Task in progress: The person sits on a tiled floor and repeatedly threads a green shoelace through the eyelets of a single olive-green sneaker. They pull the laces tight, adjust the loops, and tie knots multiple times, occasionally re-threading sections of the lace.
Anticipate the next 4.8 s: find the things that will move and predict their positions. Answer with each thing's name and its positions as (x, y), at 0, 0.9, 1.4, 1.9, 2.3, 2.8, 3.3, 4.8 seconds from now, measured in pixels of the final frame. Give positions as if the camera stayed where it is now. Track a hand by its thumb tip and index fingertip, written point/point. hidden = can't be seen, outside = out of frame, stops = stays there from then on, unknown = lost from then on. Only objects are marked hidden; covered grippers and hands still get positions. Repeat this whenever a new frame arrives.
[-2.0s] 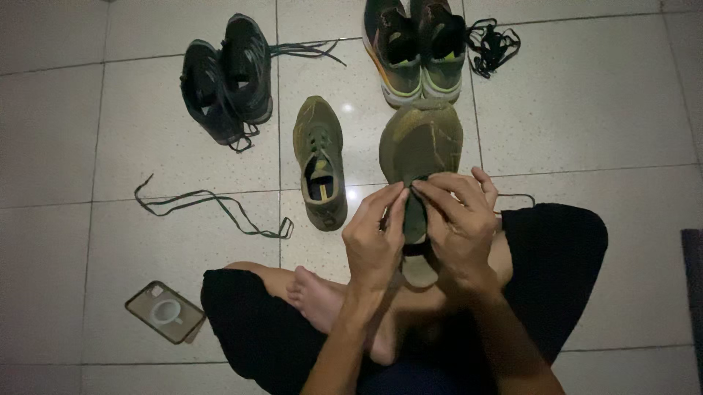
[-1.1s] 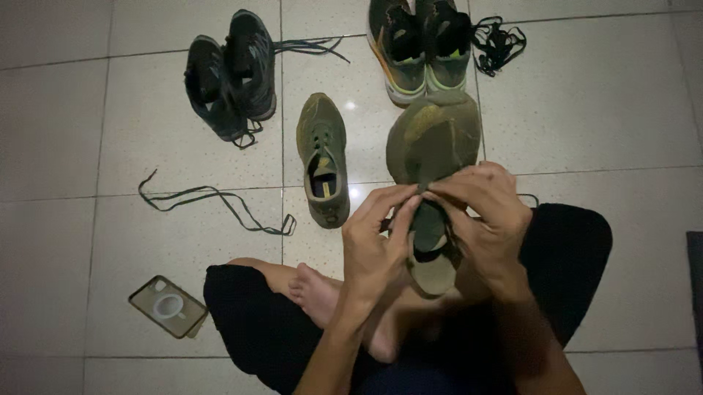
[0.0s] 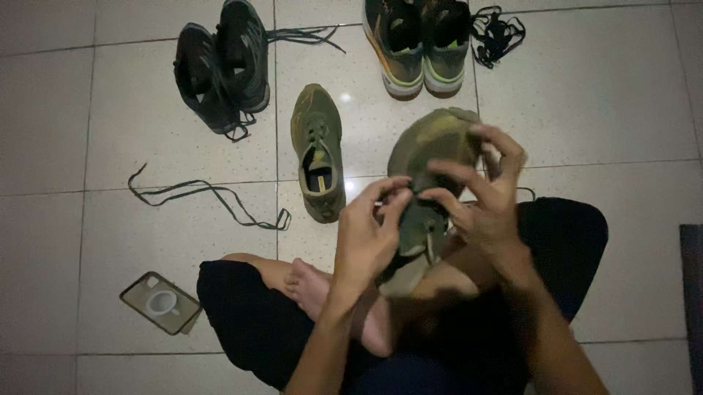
olive-green sneaker: (426, 197) (392, 193) (392, 194) (376, 191) (376, 190) (393, 195) (394, 193) (399, 189)
green shoelace: (420, 195) (452, 205) (365, 155) (284, 162) (351, 162) (383, 168) (378, 165) (385, 165)
left hand: (405, 195)/(403, 182) (370, 161)/(371, 163) (282, 120)/(282, 112) (82, 153)/(75, 151) (330, 168)/(326, 149) (378, 167)/(367, 158) (372, 160)/(366, 156) (358, 166)/(352, 165)
right hand: (418, 192)/(434, 164) (384, 172)/(396, 157) (401, 182)/(409, 170) (402, 173)/(409, 163) (386, 179)/(395, 175) (400, 181)/(401, 156) (404, 177)/(396, 156) (403, 167)/(412, 168)

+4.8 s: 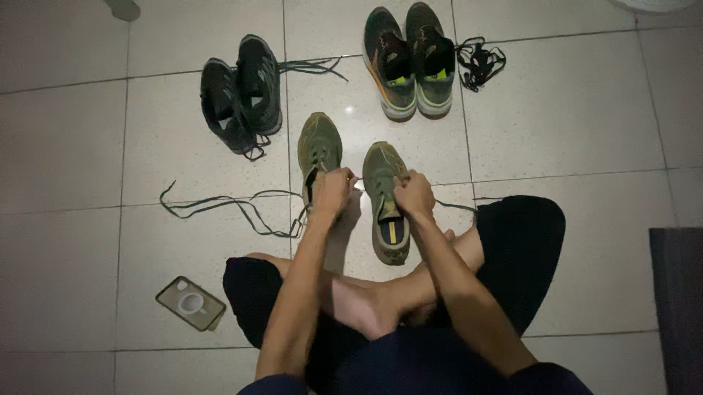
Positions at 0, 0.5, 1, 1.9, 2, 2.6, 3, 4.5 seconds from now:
olive-green sneaker: (387, 202) (380, 222) (380, 222) (380, 222) (380, 222) (380, 222) (380, 222) (373, 211)
green shoelace: (379, 179) (390, 174) (347, 157) (358, 125) (365, 111) (352, 110) (362, 115) (363, 97)
left hand: (354, 181)/(348, 180) (306, 186)/(306, 203) (326, 133)/(329, 149) (309, 37)/(318, 18) (314, 37)/(325, 21) (332, 24)/outside (346, 18)/outside outside/(306, 12)
right hand: (396, 181)/(405, 181) (425, 145)/(417, 147) (347, 169)/(338, 147) (389, 71)/(385, 20) (391, 58)/(390, 5) (359, 66)/(347, 48) (373, 70)/(363, 46) (363, 187)/(369, 171)

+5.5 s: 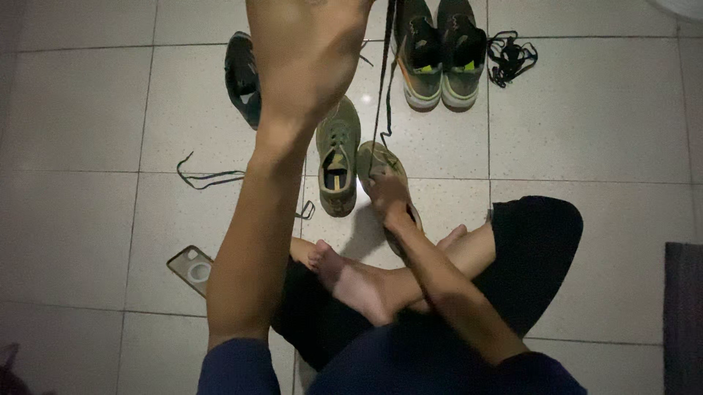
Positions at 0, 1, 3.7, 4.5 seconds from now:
green shoelace: (384, 88) hidden (394, 111) (327, 101)
right hand: (368, 182)/(370, 178) (377, 197)/(391, 171) (435, 18)/(430, 43) (324, 93)/(326, 78)

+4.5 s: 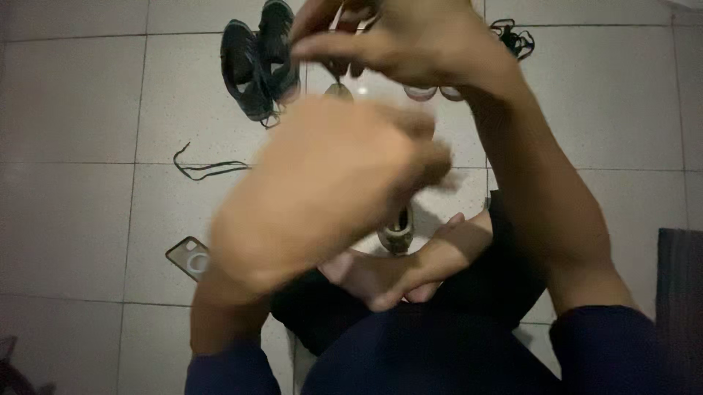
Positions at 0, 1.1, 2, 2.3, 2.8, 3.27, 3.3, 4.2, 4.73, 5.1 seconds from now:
olive-green sneaker: (395, 225) (395, 225) (395, 225) (395, 225) (379, 178) (381, 190) (381, 190) (381, 190) (377, 193) (381, 198)
green shoelace: (333, 75) (429, 181) (393, 172) (388, 174) (397, 165) (412, 169) (412, 167) (405, 171) (374, 149) (378, 153)
left hand: (417, 182)/(419, 162) (392, 123)/(391, 104) (352, 176)/(350, 175) (354, 196)/(355, 196) (383, 181)/(380, 164) (400, 175)/(404, 165) (398, 171)/(402, 163) (361, 149)/(356, 133) (379, 181)/(376, 181) (381, 181)/(382, 189)
right hand: (328, 67)/(330, 51) (345, 173)/(330, 157) (421, 172)/(421, 170) (426, 177)/(425, 172) (409, 166)/(409, 162) (425, 170)/(422, 168) (426, 170)/(423, 168) (457, 148)/(450, 145) (396, 162)/(394, 161) (384, 166)/(386, 166)

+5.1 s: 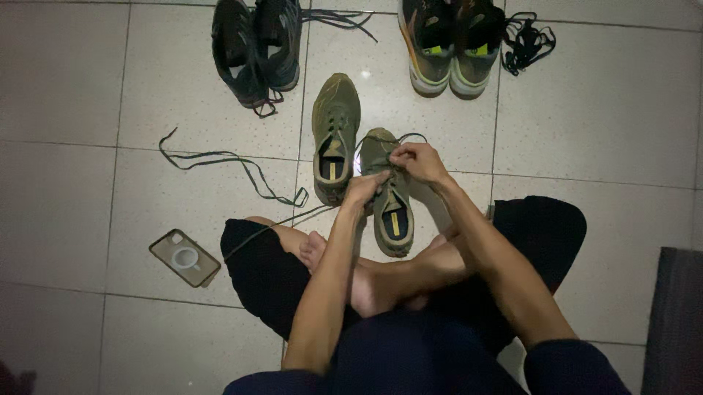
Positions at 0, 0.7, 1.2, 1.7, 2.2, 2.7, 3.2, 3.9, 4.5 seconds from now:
olive-green sneaker: (388, 192) (385, 183) (412, 141) (423, 165) (425, 172) (454, 158) (489, 150) (487, 162) (492, 181)
green shoelace: (387, 143) (383, 141) (392, 130) (427, 115) (435, 126) (454, 122) (468, 136) (479, 142) (480, 180)
left hand: (387, 173)/(387, 180) (389, 174)/(388, 172) (400, 182)/(398, 174) (415, 206)/(398, 177) (408, 212)/(403, 199) (421, 208)/(417, 201) (430, 207)/(430, 201) (439, 215)/(438, 200) (450, 245)/(459, 228)
right hand: (392, 158)/(394, 158) (393, 157)/(394, 153) (425, 165)/(426, 157) (460, 178)/(452, 169) (450, 198)/(450, 190) (459, 198)/(455, 189) (460, 199)/(455, 189) (489, 205)/(484, 198) (522, 229)/(510, 234)

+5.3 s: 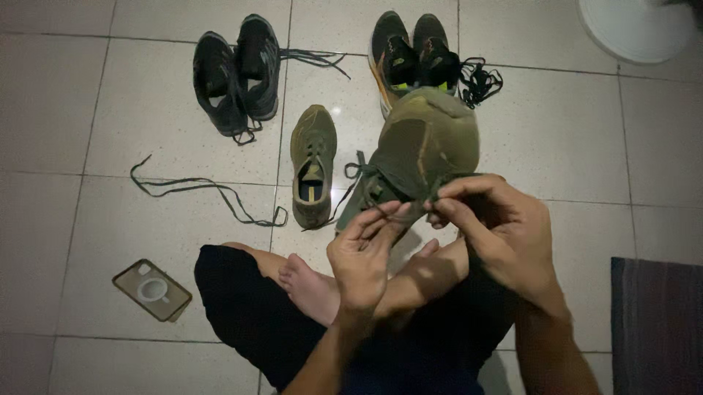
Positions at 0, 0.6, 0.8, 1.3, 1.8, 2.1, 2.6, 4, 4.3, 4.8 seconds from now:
olive-green sneaker: (415, 167) (423, 179) (423, 181) (423, 179) (422, 188) (422, 188) (429, 192) (425, 193) (382, 201) (371, 199)
green shoelace: (423, 195) (420, 212) (421, 214) (421, 212) (415, 207) (414, 206) (413, 208) (408, 197) (378, 186) (369, 183)
left hand: (398, 222)/(394, 204) (405, 241)/(390, 213) (405, 242)/(389, 214) (404, 242)/(387, 213) (400, 236)/(382, 209) (396, 235)/(380, 208) (395, 235)/(380, 207) (396, 219)/(378, 195) (382, 198)/(367, 188) (382, 195)/(373, 186)
right hand: (445, 203)/(445, 188) (439, 216)/(439, 204) (437, 217)/(438, 204) (438, 216)/(436, 206) (437, 216)/(432, 203) (438, 217)/(435, 203) (437, 221)/(432, 202) (423, 207)/(427, 193) (391, 192)/(393, 188) (387, 183)/(386, 180)

